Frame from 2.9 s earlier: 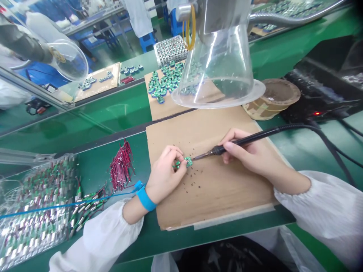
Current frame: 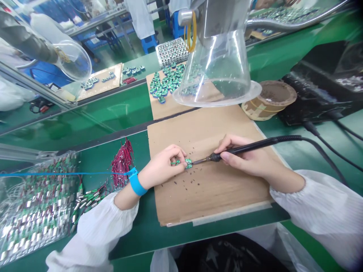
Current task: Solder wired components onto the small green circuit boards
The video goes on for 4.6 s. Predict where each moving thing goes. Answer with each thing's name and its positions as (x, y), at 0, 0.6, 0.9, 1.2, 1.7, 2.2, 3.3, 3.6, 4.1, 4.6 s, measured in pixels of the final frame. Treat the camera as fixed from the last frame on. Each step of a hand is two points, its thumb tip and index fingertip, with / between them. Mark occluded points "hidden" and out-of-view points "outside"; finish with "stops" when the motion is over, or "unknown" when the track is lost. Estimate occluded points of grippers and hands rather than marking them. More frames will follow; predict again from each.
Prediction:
black soldering iron: (234, 151) (235, 147) (238, 146) (237, 146) (235, 147) (234, 148) (235, 147) (237, 146) (238, 143) (238, 141)
small green circuit board: (188, 163) (188, 162) (188, 161) (188, 161) (188, 161) (189, 161) (189, 161) (188, 162) (182, 167) (101, 125)
silver and green wired component: (176, 162) (176, 163) (176, 163) (177, 162) (177, 162) (178, 161) (177, 162) (177, 161) (170, 168) (97, 132)
left hand: (185, 165)/(183, 166) (185, 164)/(182, 166) (186, 160)/(184, 161) (187, 160)/(184, 163) (185, 162)/(184, 164) (186, 162)/(184, 165) (186, 162)/(184, 164) (184, 163)/(183, 165) (180, 174)/(182, 170) (94, 127)/(87, 118)
right hand: (218, 154)/(220, 154) (223, 148)/(224, 152) (226, 144)/(226, 149) (225, 145)/(227, 150) (221, 148)/(224, 152) (220, 149)/(222, 152) (223, 145)/(226, 151) (221, 145)/(225, 151) (223, 142)/(226, 149) (227, 136)/(229, 144)

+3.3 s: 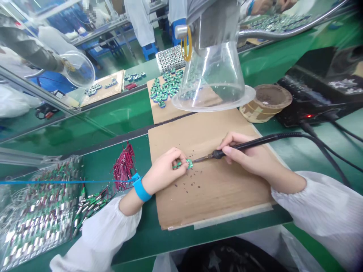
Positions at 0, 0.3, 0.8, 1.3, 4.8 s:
black soldering iron: (234, 149) (235, 148) (236, 146) (236, 144) (261, 176)
small green circuit board: (189, 164) (189, 165) (184, 172) outside outside
silver and green wired component: (178, 165) (177, 164) (171, 171) (3, 139) (3, 139)
left hand: (186, 165)/(184, 167) (185, 166)/(184, 167) (181, 177)/(182, 172) (97, 132)/(91, 124) unknown
right hand: (221, 147)/(224, 153) (220, 147)/(224, 153) (222, 144)/(225, 151) (225, 139)/(228, 146) (247, 175)/(250, 161)

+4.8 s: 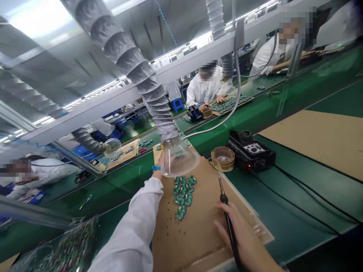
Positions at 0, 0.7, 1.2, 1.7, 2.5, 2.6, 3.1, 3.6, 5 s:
black soldering iron: (229, 219) (226, 216) (223, 221) (225, 215) (204, 191) (204, 192) (205, 189) (200, 196) (184, 228)
small green circuit board: (181, 213) (181, 213) (181, 213) (181, 213) (181, 213) (181, 213) (181, 213) (181, 213) (178, 229)
bunch of green circuit boards: hidden hidden (184, 168) (190, 181) (187, 182) stops
right hand: (220, 220)/(218, 207) (222, 221)/(218, 208) (215, 224)/(212, 210) (217, 217)/(213, 204) (197, 190)/(194, 183) (196, 189)/(193, 184) (200, 182)/(196, 178) (194, 192)/(188, 188) (179, 233)/(172, 226)

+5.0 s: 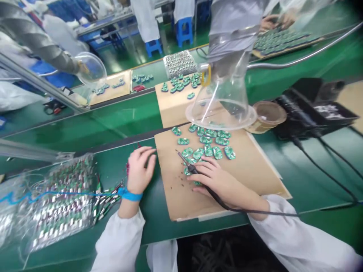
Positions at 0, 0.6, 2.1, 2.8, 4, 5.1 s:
black soldering iron: (203, 181) (212, 178) (212, 178) (209, 187) (224, 174) (224, 175)
small green circuit board: (197, 182) (201, 175) (185, 170) stops
short red wire: hidden (129, 160) (179, 183) (185, 185) (180, 173) (180, 174)
left hand: (152, 157)/(154, 152) (129, 160)/(126, 157) (182, 182)/(184, 182) (187, 188)/(189, 190) (180, 177)/(181, 181) (180, 177)/(180, 182)
right hand: (196, 184)/(189, 178) (204, 178)/(197, 173) (196, 177)/(195, 175) (191, 186)/(193, 189) (208, 174)/(210, 172) (207, 176)/(208, 172)

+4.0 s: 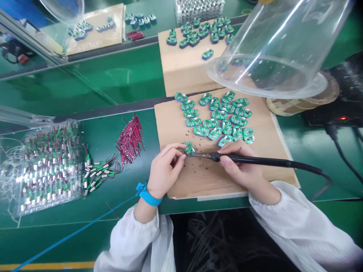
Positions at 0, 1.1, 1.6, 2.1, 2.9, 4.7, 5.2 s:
black soldering iron: (241, 159) (240, 160) (243, 158) (198, 150) (196, 153) (217, 144) (217, 155)
small green circuit board: (189, 149) (189, 149) (189, 149) (186, 151) (181, 152) hidden hidden
short red wire: (183, 153) (183, 153) (182, 153) (172, 147) (175, 141) hidden hidden
left hand: (182, 156)/(183, 161) (182, 156)/(182, 162) (183, 155)/(182, 160) (157, 146)/(159, 144) (79, 152)/(81, 153) unknown
right hand: (219, 158)/(221, 155) (217, 159)/(220, 155) (223, 155)/(224, 152) (194, 148)/(182, 148) (191, 154)/(180, 150) (219, 180)/(213, 169) unknown

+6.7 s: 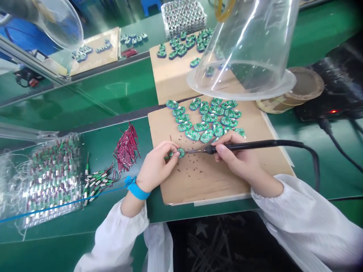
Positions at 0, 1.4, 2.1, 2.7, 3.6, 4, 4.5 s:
black soldering iron: (234, 147) (228, 146) (231, 144) (230, 145) (220, 148) (204, 154) (198, 156)
small green circuit board: (180, 153) (180, 152) (180, 153) (181, 152) (173, 149) (104, 85) (104, 85)
small green circuit board: hidden hidden hidden hidden (204, 140) (190, 142) (183, 152)
silver and green wired component: (171, 155) (171, 155) (171, 154) (170, 153) (162, 151) (101, 94) (101, 94)
left hand: (176, 154)/(177, 157) (177, 155)/(177, 157) (178, 153)/(176, 157) (178, 152)/(176, 157) (165, 154)/(168, 146) (135, 138)/(132, 138) (130, 135)/(128, 140)
right hand: (216, 146)/(217, 150) (211, 147)/(212, 148) (216, 143)/(216, 145) (211, 145)/(211, 147) (207, 144)/(200, 139) (202, 149)/(191, 151) (193, 157)/(187, 156)

